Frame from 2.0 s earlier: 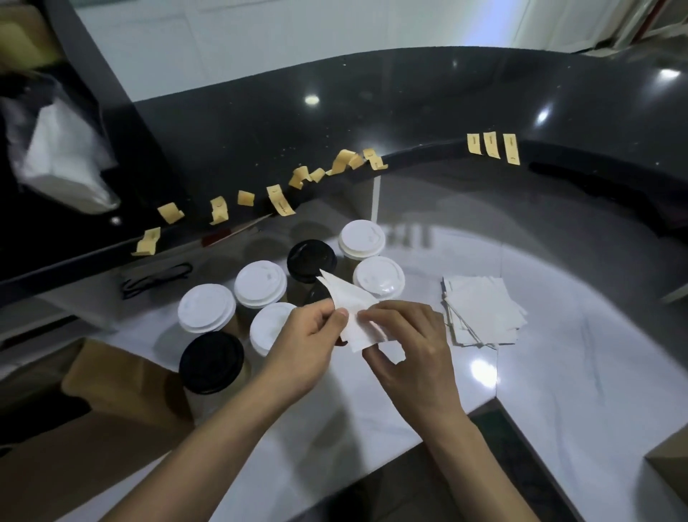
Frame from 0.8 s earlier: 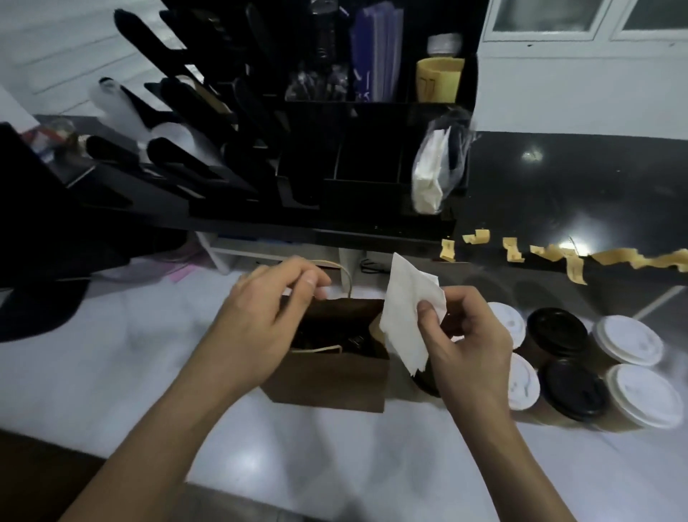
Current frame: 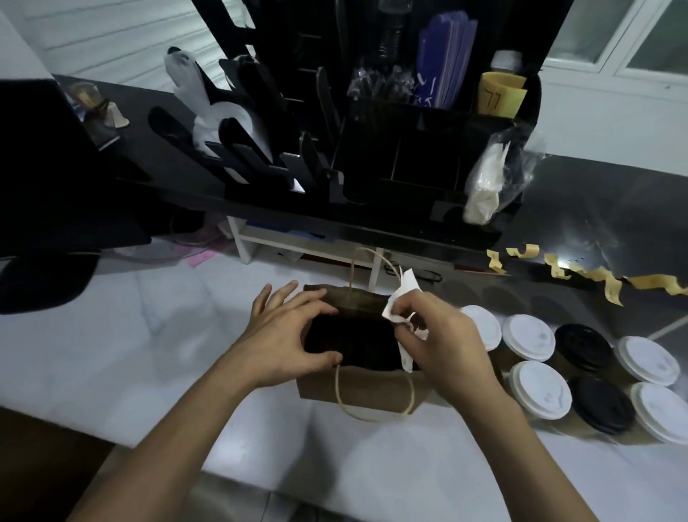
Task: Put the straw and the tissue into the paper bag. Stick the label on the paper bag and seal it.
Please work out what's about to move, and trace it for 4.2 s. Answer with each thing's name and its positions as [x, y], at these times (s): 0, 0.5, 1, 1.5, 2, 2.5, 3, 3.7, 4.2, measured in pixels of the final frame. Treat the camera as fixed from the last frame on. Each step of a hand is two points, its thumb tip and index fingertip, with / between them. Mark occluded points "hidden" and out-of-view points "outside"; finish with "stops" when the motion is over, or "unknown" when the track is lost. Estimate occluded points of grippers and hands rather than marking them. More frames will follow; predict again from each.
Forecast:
white tissue: [404, 307] [344, 336] [365, 335] [365, 335] hidden hidden hidden hidden hidden
left hand: [343, 356]/[339, 309] [341, 359]/[339, 299] [325, 325]/[331, 300] [320, 355]/[320, 330] [311, 327]/[317, 301] [317, 325]/[326, 321] stops
right hand: [396, 326]/[397, 318] [356, 350]/[350, 342] [395, 311]/[396, 322] [427, 338]/[415, 346] [422, 340]/[424, 336] [426, 331]/[430, 320] [507, 271]/[494, 285] [504, 258]/[482, 266] [486, 255]/[480, 260]

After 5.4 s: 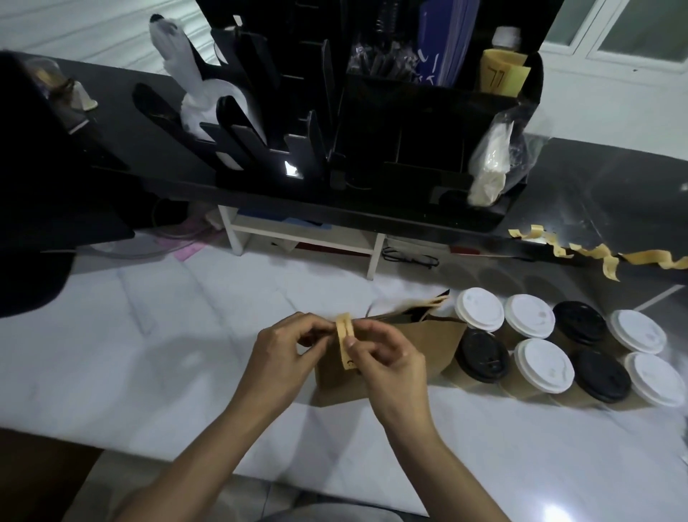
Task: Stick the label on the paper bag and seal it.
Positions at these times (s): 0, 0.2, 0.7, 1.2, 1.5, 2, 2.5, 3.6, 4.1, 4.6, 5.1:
brown paper bag with handles: [387, 355] [386, 355] [383, 356] [383, 355] [384, 355] [385, 352] [370, 356] [379, 354] [388, 348] stops
yellow sticker label: [346, 340] [344, 337] [343, 334] [343, 349] [344, 347] [346, 341] [330, 331] [330, 333] [342, 327] stops
yellow sticker label: [529, 231] [529, 231] [529, 231] [529, 231] [529, 231] [529, 231] [529, 231] [529, 231] [529, 231] [526, 234] [509, 236]
left hand: [332, 340]/[341, 328] [329, 344]/[336, 334] [331, 344]/[334, 327] [331, 338]/[347, 326] [334, 338]/[348, 328] [345, 336]/[343, 334] [328, 323]/[328, 323] [404, 333]/[406, 298] [417, 313]/[414, 286] [413, 317]/[411, 292] [414, 316]/[414, 301]
right hand: [347, 339]/[351, 327] [345, 338]/[367, 338] [345, 334]/[372, 342] [344, 336]/[367, 345] [344, 335]/[369, 350] [349, 350]/[374, 367] [411, 330]/[422, 344] [437, 322]/[438, 308] [497, 277]/[478, 286] [526, 233]/[508, 240] [505, 248]/[505, 255]

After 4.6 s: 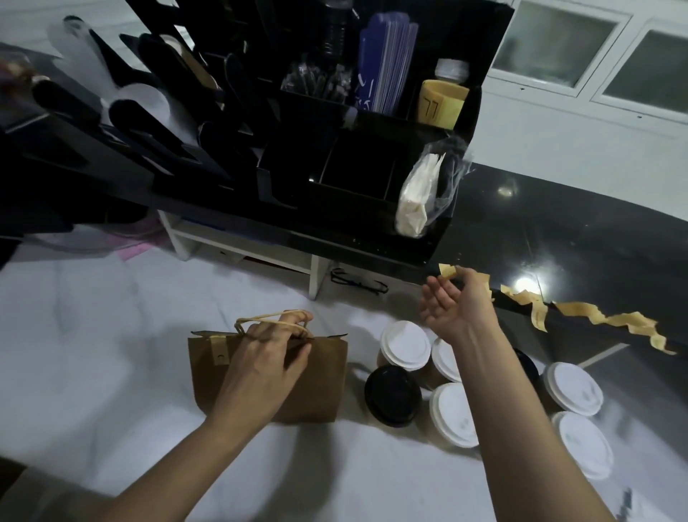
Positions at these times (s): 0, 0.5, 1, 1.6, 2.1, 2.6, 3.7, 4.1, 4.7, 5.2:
yellow sticker label: [448, 270] [423, 271] [347, 337] [321, 346] [322, 356] [323, 349] [317, 349] [315, 348] stops
left hand: [308, 346]/[310, 319] [308, 345]/[311, 329] [310, 344]/[313, 335] [311, 348]/[311, 345] [312, 344]/[324, 337] [314, 340]/[324, 337] [326, 339]/[325, 344] [303, 353]/[312, 310] [195, 370]/[187, 344] [195, 376]/[187, 347]
right hand: [449, 269]/[431, 275] [421, 283]/[418, 290] [350, 342]/[343, 348] [324, 347]/[320, 350] [325, 347]/[319, 351] [321, 347]/[326, 359] [320, 363]/[337, 360] [318, 365]/[335, 368] [303, 381]/[329, 364] [324, 357]/[328, 360]

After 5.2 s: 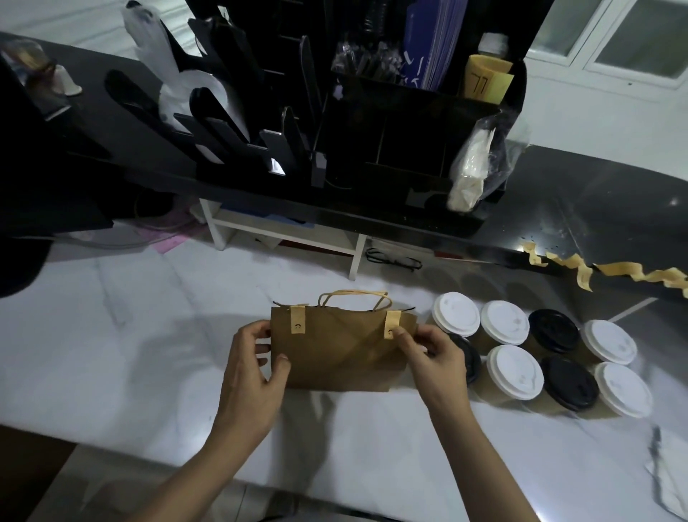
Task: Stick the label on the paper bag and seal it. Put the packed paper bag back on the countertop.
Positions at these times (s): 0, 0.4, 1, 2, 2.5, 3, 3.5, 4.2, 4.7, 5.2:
brown paper bag with handles: [341, 349] [342, 349] [342, 347] [339, 348] [329, 345] [372, 367] [515, 494] outside hidden hidden
yellow sticker label: [298, 320] [299, 320] [299, 318] [296, 314] [294, 285] [349, 291] [496, 381] outside hidden hidden
yellow sticker label: [392, 324] [392, 325] [392, 322] [391, 323] [382, 297] [445, 329] [645, 478] hidden hidden hidden
left hand: [282, 355]/[274, 328] [284, 356]/[277, 328] [285, 356]/[278, 327] [286, 369]/[276, 333] [276, 367]/[263, 315] [317, 377]/[316, 324] [434, 485]/[454, 422] outside unknown
right hand: [399, 328]/[402, 331] [389, 335]/[389, 330] [389, 326]/[390, 323] [385, 361]/[400, 339] [372, 368]/[405, 336] [423, 406]/[465, 378] outside unknown

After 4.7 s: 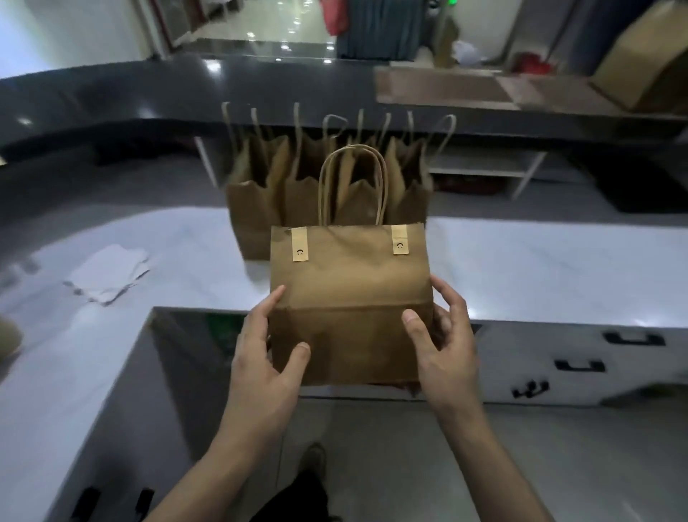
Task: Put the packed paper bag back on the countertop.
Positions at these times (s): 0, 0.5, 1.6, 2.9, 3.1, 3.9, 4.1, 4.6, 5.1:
brown paper bag with handles: [350, 305] [473, 250] [653, 208] outside [680, 37] [657, 32] [650, 29] [639, 26] [643, 23]
yellow sticker label: [300, 244] [456, 180] [651, 145] outside outside outside outside outside outside
yellow sticker label: [400, 239] [544, 201] outside outside outside [678, 7] [668, 6] [655, 4] outside
left hand: [310, 339]/[293, 286] [416, 283]/[421, 233] [569, 234]/[578, 191] [607, 74]/[616, 38] [603, 74]/[611, 41] [610, 82]/[612, 49] [601, 79]/[603, 49] [595, 73]/[596, 46] [595, 72]/[595, 47]
right hand: [412, 311]/[434, 276] [524, 289]/[556, 272] [684, 240]/outside outside [670, 85]/outside [612, 95]/[637, 72] [614, 87]/[640, 63] [608, 80]/[630, 58] [609, 79]/[631, 58]

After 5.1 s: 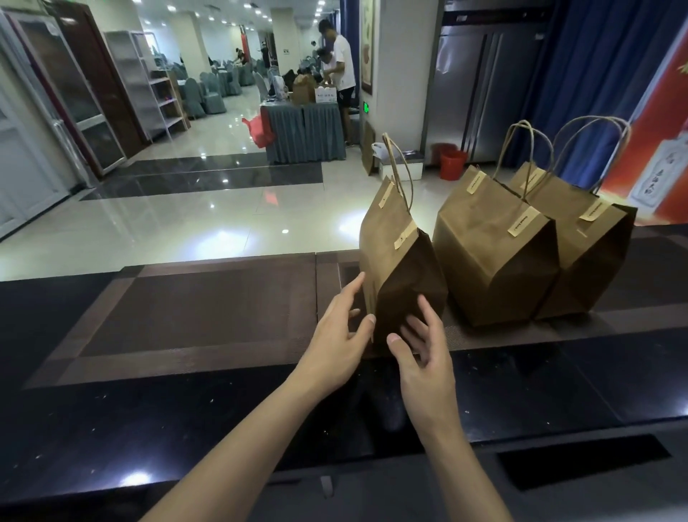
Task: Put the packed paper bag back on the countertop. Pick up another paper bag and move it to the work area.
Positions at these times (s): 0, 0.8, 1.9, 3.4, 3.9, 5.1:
brown paper bag with handles: [401, 264] [373, 304] hidden hidden hidden hidden
yellow sticker label: [386, 195] [351, 222] hidden hidden hidden hidden
yellow sticker label: [405, 235] [386, 258] hidden hidden hidden hidden
left hand: [371, 315]/[364, 272] [183, 480]/[172, 415] outside outside outside unknown
right hand: [390, 336]/[420, 294] [222, 418]/[246, 354] outside outside outside unknown

